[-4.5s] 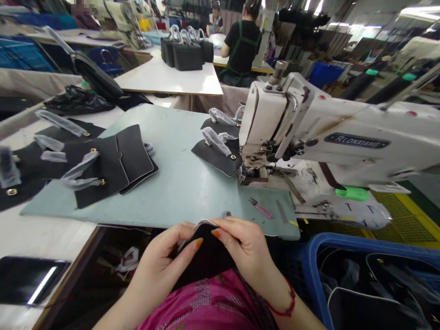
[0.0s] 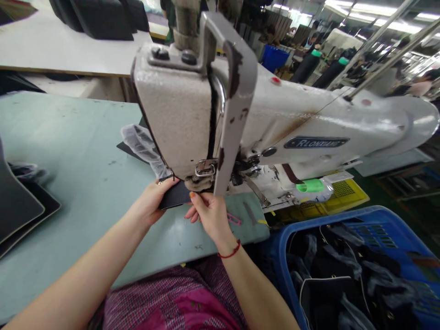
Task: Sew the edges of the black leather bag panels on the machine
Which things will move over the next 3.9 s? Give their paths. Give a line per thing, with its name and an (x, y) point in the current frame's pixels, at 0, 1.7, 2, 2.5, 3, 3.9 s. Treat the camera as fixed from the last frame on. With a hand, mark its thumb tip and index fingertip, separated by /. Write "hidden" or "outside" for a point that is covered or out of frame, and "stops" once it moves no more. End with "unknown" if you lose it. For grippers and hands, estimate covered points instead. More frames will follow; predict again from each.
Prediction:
black leather bag panel with wrapped handle: (176, 188) (163, 164) (160, 164) (130, 196) (142, 211) (147, 215)
pink thread snips: (234, 218) (234, 218) (234, 218) (234, 218) (229, 219) (219, 220)
black leather bag panel with wrapped handle: (134, 147) (134, 147) (134, 147) (134, 147) (134, 147) (161, 148)
left hand: (183, 179)/(184, 179) (180, 186)/(179, 190) (179, 187)/(178, 192) (187, 202)/(185, 198) (205, 221)/(208, 214) (168, 160)/(179, 147)
right hand: (192, 192)/(189, 208) (189, 189)/(179, 207) (188, 189)/(180, 205) (196, 191)/(198, 210) (213, 199)/(208, 204) (212, 222)/(213, 218)

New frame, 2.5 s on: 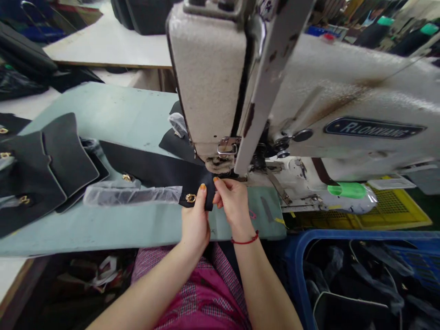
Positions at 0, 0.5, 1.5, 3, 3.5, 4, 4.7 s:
black leather bag panel with wrapped handle: (158, 172) (167, 188) (170, 192) (168, 190) (164, 191) (159, 196) (160, 186)
pink thread snips: (253, 215) (243, 212) (230, 208) (249, 206) stops
black leather bag panel with wrapped handle: (177, 145) (177, 145) (186, 135) hidden hidden hidden hidden
left hand: (206, 186)/(204, 183) (220, 207)/(224, 202) (193, 146)/(203, 135) (175, 259)/(191, 242) (186, 199)/(192, 183) (186, 203)/(190, 195) (188, 189)/(189, 184)
right hand: (215, 177)/(215, 196) (230, 188)/(225, 192) (227, 209)/(228, 207) (222, 191)/(222, 206) (212, 193)/(218, 209) stops

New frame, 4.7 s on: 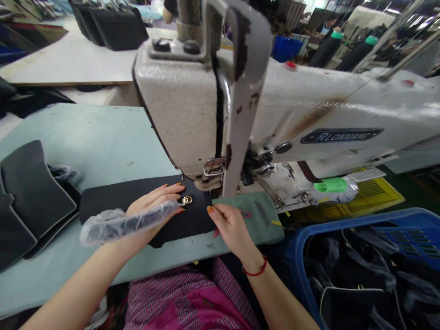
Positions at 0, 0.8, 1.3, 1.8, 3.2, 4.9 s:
black leather bag panel with wrapped handle: (148, 209) (145, 214) (145, 214) (141, 209) (167, 198) (160, 206)
left hand: (180, 207)/(180, 202) (177, 203)/(179, 191) (176, 204)/(180, 189) (178, 207)/(181, 197) (173, 187)/(163, 191) (204, 195)/(193, 212)
right hand: (208, 207)/(214, 223) (206, 220)/(205, 234) (205, 220)/(204, 234) (207, 220)/(209, 238) (203, 192)/(207, 211) (210, 210)/(206, 223)

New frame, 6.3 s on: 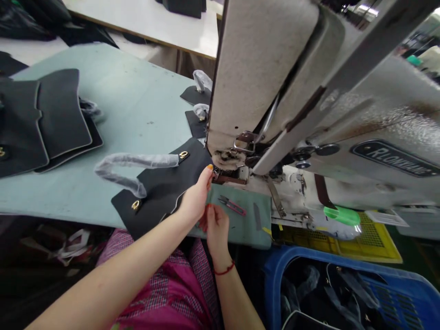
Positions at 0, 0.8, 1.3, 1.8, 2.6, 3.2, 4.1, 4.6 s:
black leather bag panel with wrapped handle: (165, 188) (162, 204) (204, 227) (191, 234) (190, 241) (194, 225) (191, 197) (192, 187)
right hand: (209, 205)/(202, 215) (202, 173)/(202, 194) (210, 180)/(218, 198) (201, 222)/(197, 227) (206, 219)/(205, 235) (210, 197)/(210, 212) (212, 173)/(213, 192) (217, 172)/(215, 191)

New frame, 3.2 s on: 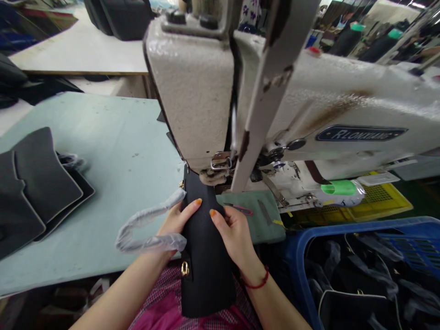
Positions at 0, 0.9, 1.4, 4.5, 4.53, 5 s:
black leather bag panel with wrapped handle: (205, 243) (195, 216) (192, 207) (183, 195) (185, 195) (194, 199)
left hand: (201, 202)/(201, 197) (200, 177)/(202, 175) (202, 182)/(204, 182) unknown
right hand: (212, 211)/(216, 225) (207, 188)/(214, 205) (212, 185)/(215, 203) (202, 189)/(207, 208) (203, 189)/(210, 208) (207, 189)/(219, 205)

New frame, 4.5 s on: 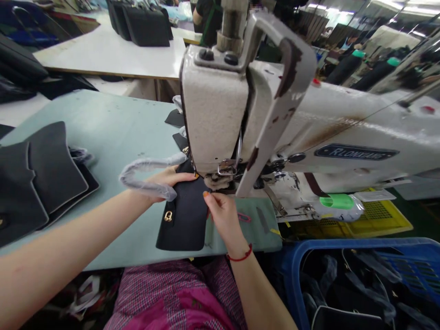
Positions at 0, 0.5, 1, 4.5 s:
black leather bag panel with wrapped handle: (187, 197) (195, 202) (196, 201) (195, 192)
left hand: (198, 178)/(201, 169) (198, 185)/(202, 178) (197, 191)/(200, 188) unknown
right hand: (205, 193)/(210, 212) (208, 193)/(218, 210) (207, 197)/(208, 213) (218, 195)/(215, 208)

